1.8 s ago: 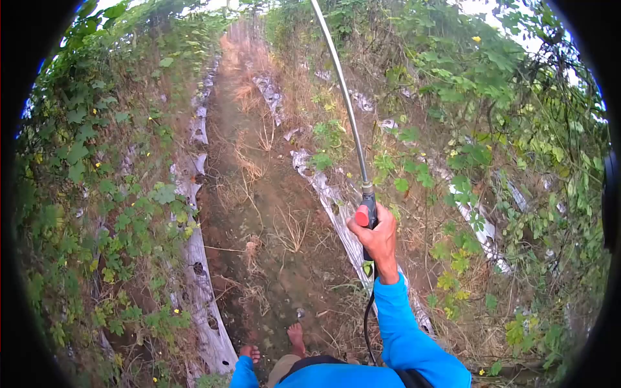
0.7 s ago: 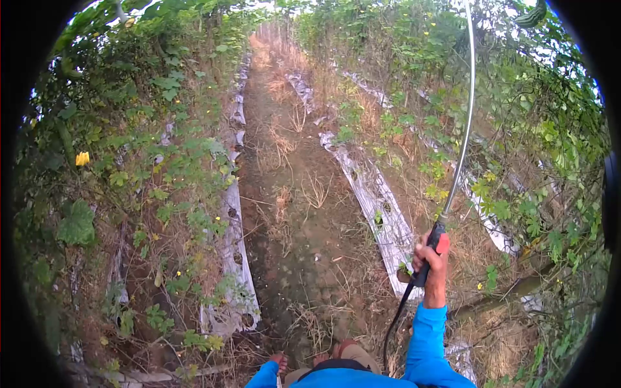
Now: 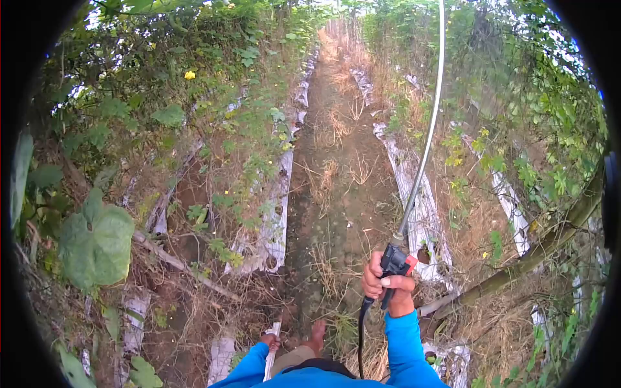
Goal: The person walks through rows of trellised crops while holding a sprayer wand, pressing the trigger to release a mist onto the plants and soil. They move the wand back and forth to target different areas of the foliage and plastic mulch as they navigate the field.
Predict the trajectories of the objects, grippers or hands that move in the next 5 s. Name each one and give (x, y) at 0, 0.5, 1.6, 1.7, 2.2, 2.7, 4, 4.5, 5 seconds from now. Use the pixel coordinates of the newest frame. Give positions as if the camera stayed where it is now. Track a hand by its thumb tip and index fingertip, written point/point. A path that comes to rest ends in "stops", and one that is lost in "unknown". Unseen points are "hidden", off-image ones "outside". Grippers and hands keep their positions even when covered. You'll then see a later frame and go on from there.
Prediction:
metal sprayer wand with black and red handle: (412, 199) (397, 310) hidden hidden hidden hidden hidden hidden hidden
left hand: (277, 336)/(278, 339) (271, 371)/(273, 373) outside outside outside outside unknown
right hand: (389, 283)/(383, 273) outside unknown

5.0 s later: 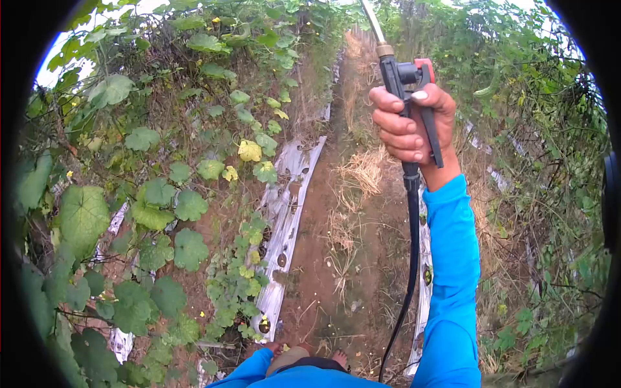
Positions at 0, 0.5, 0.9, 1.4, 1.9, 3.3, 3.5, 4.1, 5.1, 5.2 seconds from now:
metal sprayer wand with black and red handle: (388, 66) (357, 171) (403, 325) hidden hidden hidden hidden hidden hidden hidden
left hand: (282, 344)/(283, 349) (269, 373)/(266, 375) outside outside outside unknown
right hand: (418, 96)/(403, 109) (331, 232)/(343, 232) (365, 379)/(382, 366) outside unknown

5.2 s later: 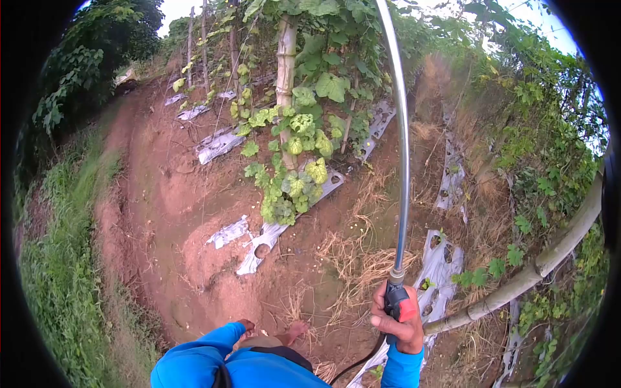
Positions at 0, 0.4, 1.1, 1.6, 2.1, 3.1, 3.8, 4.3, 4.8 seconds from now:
metal sprayer wand with black and red handle: (404, 209) (312, 190) (495, 341) hidden hidden hidden hidden hidden hidden
left hand: (255, 326)/(255, 331) (255, 328)/(255, 332) (256, 320)/(254, 322) (253, 319)/(252, 321) (250, 328)/(248, 330) (195, 355)/(194, 358) (217, 360)/(217, 362) (203, 353)/(203, 357) (183, 359)/(182, 362)
right hand: (371, 318)/(385, 306) (333, 348)/(343, 330) (418, 374)/(426, 375) outside unknown

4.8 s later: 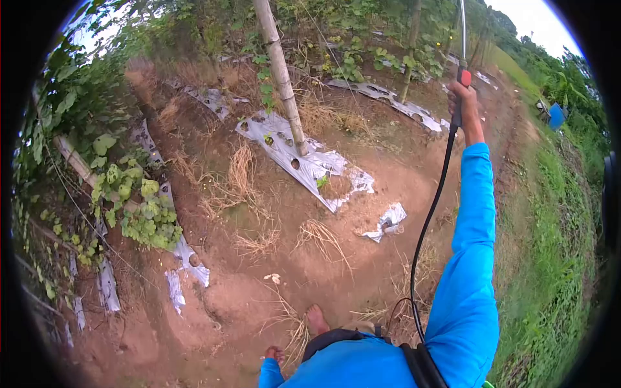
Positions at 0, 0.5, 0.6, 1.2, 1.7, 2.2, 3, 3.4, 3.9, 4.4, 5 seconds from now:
metal sprayer wand with black and red handle: (463, 62) (472, 138) (470, 131) (258, 248) (126, 279) (59, 308) (53, 323) hidden (62, 318) (54, 311) hidden
left hand: (275, 346)/(280, 349) (285, 366)/(291, 368) (281, 363)/(287, 365) (294, 380)/(298, 380) outside outside outside outside outside outside outside
right hand: (450, 83)/(451, 89) (451, 182)/(451, 184) (448, 193)/(446, 192) (292, 313)/(291, 296) (208, 357)/(203, 345) (101, 350)/(99, 343) (74, 350)/(73, 345) (68, 351)/(67, 347) (79, 342)/(79, 337) (70, 336)/(71, 334) unknown

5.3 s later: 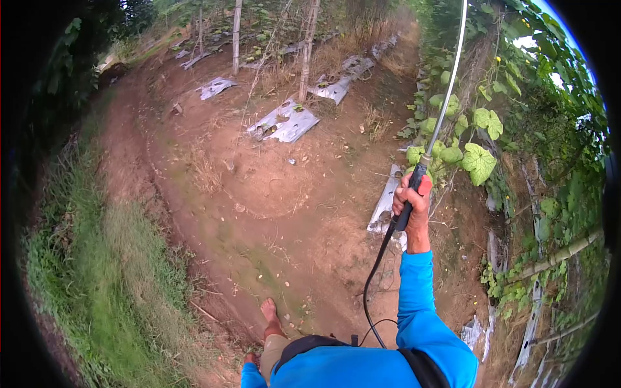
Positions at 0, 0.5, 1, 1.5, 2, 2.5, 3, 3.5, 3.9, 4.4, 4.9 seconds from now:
metal sprayer wand with black and red handle: (436, 132) (281, 53) (215, 66) (180, 50) (193, 32) (228, 5) (227, 4) (218, 7) (220, 8) (227, 8) (234, 15)
left hand: (251, 349)/(257, 351) (189, 282)/(197, 285) (167, 236)/(170, 239) (151, 217)/(153, 220) (142, 164)/(145, 167) (155, 141)/(155, 143) (172, 118)/(173, 120) (184, 92)/(184, 93) (195, 83)/(195, 85) (215, 67)/(215, 70) (229, 66)/(229, 69)
right hand: (401, 191)/(405, 186) (261, 114)/(268, 112) (201, 98)/(206, 96) (172, 69)/(176, 69) (182, 53)/(186, 53) (221, 19)/(224, 20) (222, 16)/(225, 17) (207, 20)/(209, 21) (213, 17)/(214, 18) (224, 16)/(226, 16) (239, 19)/(240, 19)

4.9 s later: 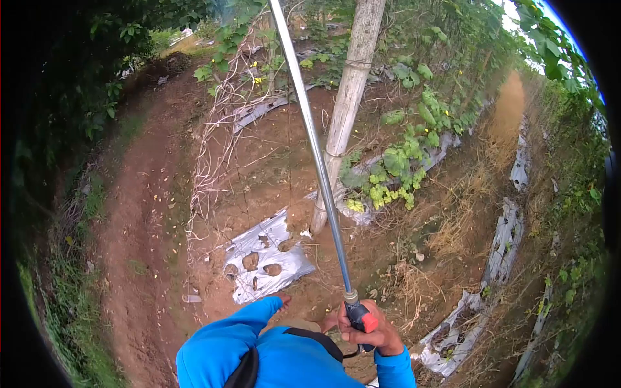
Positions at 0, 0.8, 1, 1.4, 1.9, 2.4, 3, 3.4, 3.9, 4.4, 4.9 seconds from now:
metal sprayer wand with black and red handle: (328, 199) (426, 145) (460, 128) (506, 129) (525, 94) (523, 73) (513, 55) (510, 53) (505, 62) (516, 74) (525, 86)
left hand: (291, 299)/(291, 305) (363, 254)/(362, 256) (377, 243)/(376, 242) (420, 200)/(419, 205) (449, 163)/(450, 165) (455, 155)/(457, 157) (465, 138)/(466, 142) (466, 123)/(467, 126) (482, 142)/(482, 144) (506, 153)/(505, 153) (520, 161)/(519, 161)
right hand: (344, 338)/(351, 325) (471, 236)/(466, 225) (492, 218)/(488, 211) (514, 169)/(509, 168) (521, 111)/(518, 111) (527, 81)/(523, 81) (516, 61)/(513, 61) (514, 61)/(509, 59) (510, 73)/(507, 72) (520, 90)/(519, 91) (528, 102)/(528, 104)

